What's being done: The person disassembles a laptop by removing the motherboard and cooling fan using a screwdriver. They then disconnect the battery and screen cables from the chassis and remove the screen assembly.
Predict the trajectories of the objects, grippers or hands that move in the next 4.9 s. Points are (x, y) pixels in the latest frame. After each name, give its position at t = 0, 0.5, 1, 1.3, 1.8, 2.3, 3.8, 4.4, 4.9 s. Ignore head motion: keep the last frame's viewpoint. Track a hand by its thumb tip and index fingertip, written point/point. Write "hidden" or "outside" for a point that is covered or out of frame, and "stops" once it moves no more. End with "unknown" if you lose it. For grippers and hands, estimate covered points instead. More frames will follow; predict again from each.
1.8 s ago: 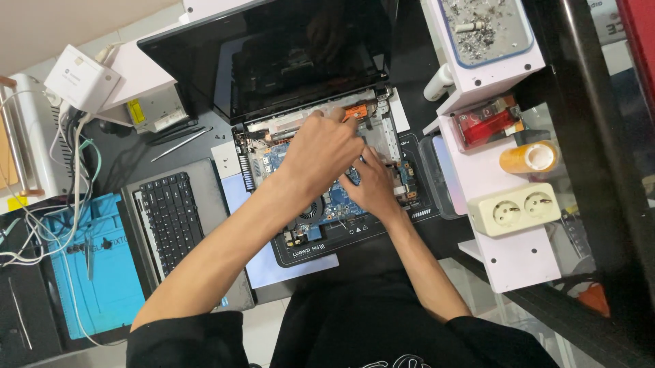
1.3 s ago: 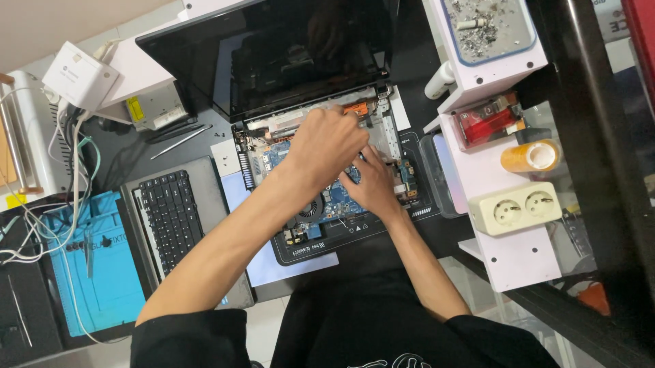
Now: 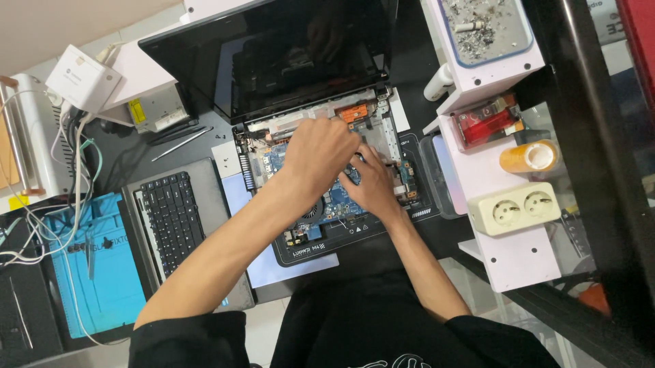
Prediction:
left hand: (334, 152)/(334, 153) (335, 148)/(331, 147) (339, 150)/(335, 146) (326, 149)/(324, 149) (330, 153)/(325, 152) (331, 148)/(332, 138) (318, 151)/(317, 147) (306, 152)/(303, 151) (286, 158)/(287, 149)

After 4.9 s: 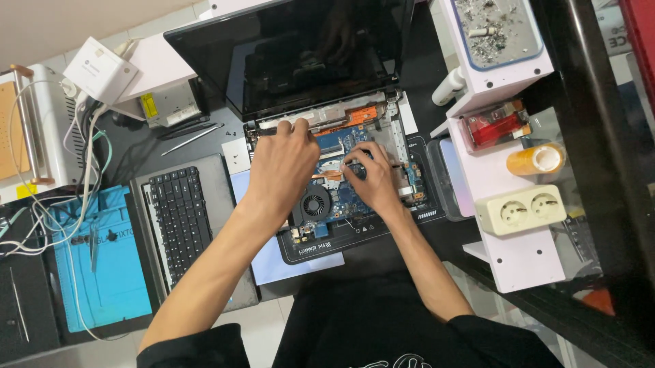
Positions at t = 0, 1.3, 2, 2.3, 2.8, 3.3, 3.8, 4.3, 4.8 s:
black-handled screwdriver: (268, 132) hidden (294, 131) (290, 132) hidden hidden hidden hidden hidden
left hand: (296, 154)/(297, 145) (303, 164)/(304, 165) (302, 158)/(302, 162) (296, 160)/(300, 147) (297, 157)/(302, 138) (300, 158)/(299, 156) (302, 158)/(298, 162) (298, 160)/(297, 158) (300, 157)/(301, 145)

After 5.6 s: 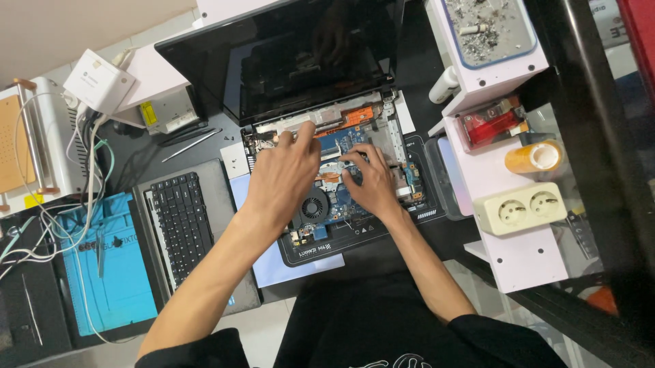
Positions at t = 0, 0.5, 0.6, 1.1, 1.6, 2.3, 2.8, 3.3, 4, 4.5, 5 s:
left hand: (296, 164)/(298, 152) (297, 163)/(293, 164) (294, 162)/(296, 150) (289, 164)/(289, 161) (285, 165)/(287, 165) (284, 164)/(289, 154) (279, 164)/(280, 155) (275, 167)/(279, 158) (287, 164)/(284, 160) (283, 164)/(285, 158) (291, 164)/(276, 158)

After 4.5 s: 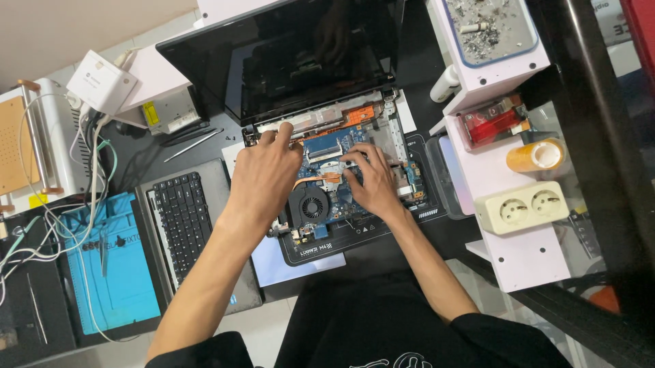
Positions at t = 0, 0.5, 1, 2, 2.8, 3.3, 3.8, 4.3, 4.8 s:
black-handled screwdriver: hidden hidden (221, 194) (245, 227) (235, 228) stops
cooling fan with copper heatsink: (315, 197) (315, 197) (315, 197) (300, 204) (302, 207) (304, 211) (303, 212) (295, 217) (299, 225)
left hand: (282, 164)/(284, 158) (290, 163)/(275, 158) (214, 206)/(214, 210) (256, 240)/(252, 247) (289, 223)/(272, 208) (294, 220)/(285, 218) (291, 223)/(284, 222) (282, 228)/(268, 223) (280, 237)/(276, 232)
right hand: (346, 172)/(345, 161) (347, 173)/(346, 162) (347, 173)/(347, 161) (345, 183)/(341, 171) (351, 185)/(348, 167) (360, 184)/(359, 165) (358, 185)/(355, 169) (358, 191)/(355, 183) (363, 191)/(360, 180)

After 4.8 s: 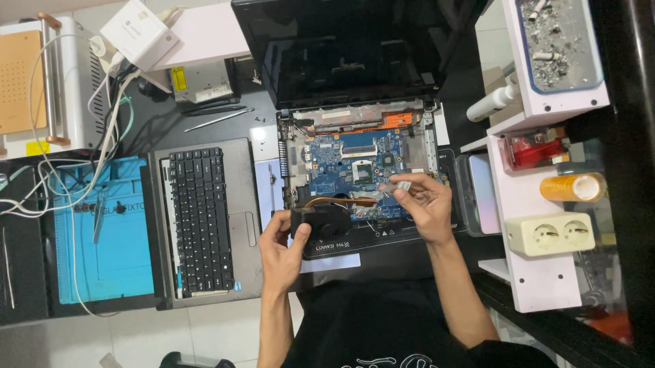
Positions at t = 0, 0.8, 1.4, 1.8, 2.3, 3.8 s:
cooling fan with copper heatsink: (336, 214) (208, 210) (214, 215) (214, 214) (214, 217) hidden
blue motherboard: (356, 175) (353, 180) (358, 178) (362, 180) (363, 183) (200, 211)
left hand: (308, 224)/(303, 219) (203, 238)/(198, 236) (204, 246)/(197, 247) (263, 219)/(256, 213) (310, 211)/(300, 200) (199, 260)/(202, 258)
right hand: (396, 192)/(393, 180) (400, 186)/(418, 154) (397, 186)/(414, 153) (404, 185)/(422, 152) (411, 192)/(422, 154) (372, 205)/(373, 193)

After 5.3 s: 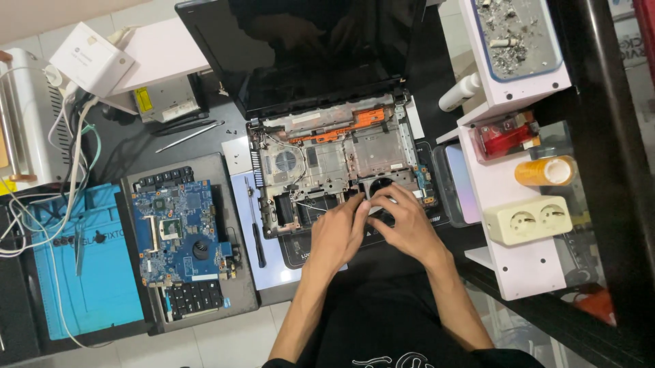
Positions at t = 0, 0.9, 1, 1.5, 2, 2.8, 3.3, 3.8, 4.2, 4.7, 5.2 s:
thin dark cable: (348, 166) (348, 166) (348, 166) (348, 166) (351, 162) (351, 168) (352, 164) (356, 157) (379, 147) (388, 152) hidden
left hand: (365, 204)/(363, 197) (358, 216)/(363, 202) (359, 214)/(363, 200) (352, 203)/(358, 192) (361, 191)/(363, 186) (352, 179)/(345, 167) (353, 170)/(352, 159) (352, 163)/(356, 152) (379, 178)/(384, 168) (382, 179)/(395, 163) (420, 164)/(429, 151)
right hand: (370, 221)/(372, 203) (370, 219)/(372, 200) (370, 214)/(374, 199) (358, 187)/(353, 174) (362, 187)/(354, 174) (357, 174)/(359, 170) (360, 171)/(363, 168) (362, 166)/(366, 158) (373, 160)/(374, 150) (374, 162)/(375, 148) (372, 167)/(373, 153)

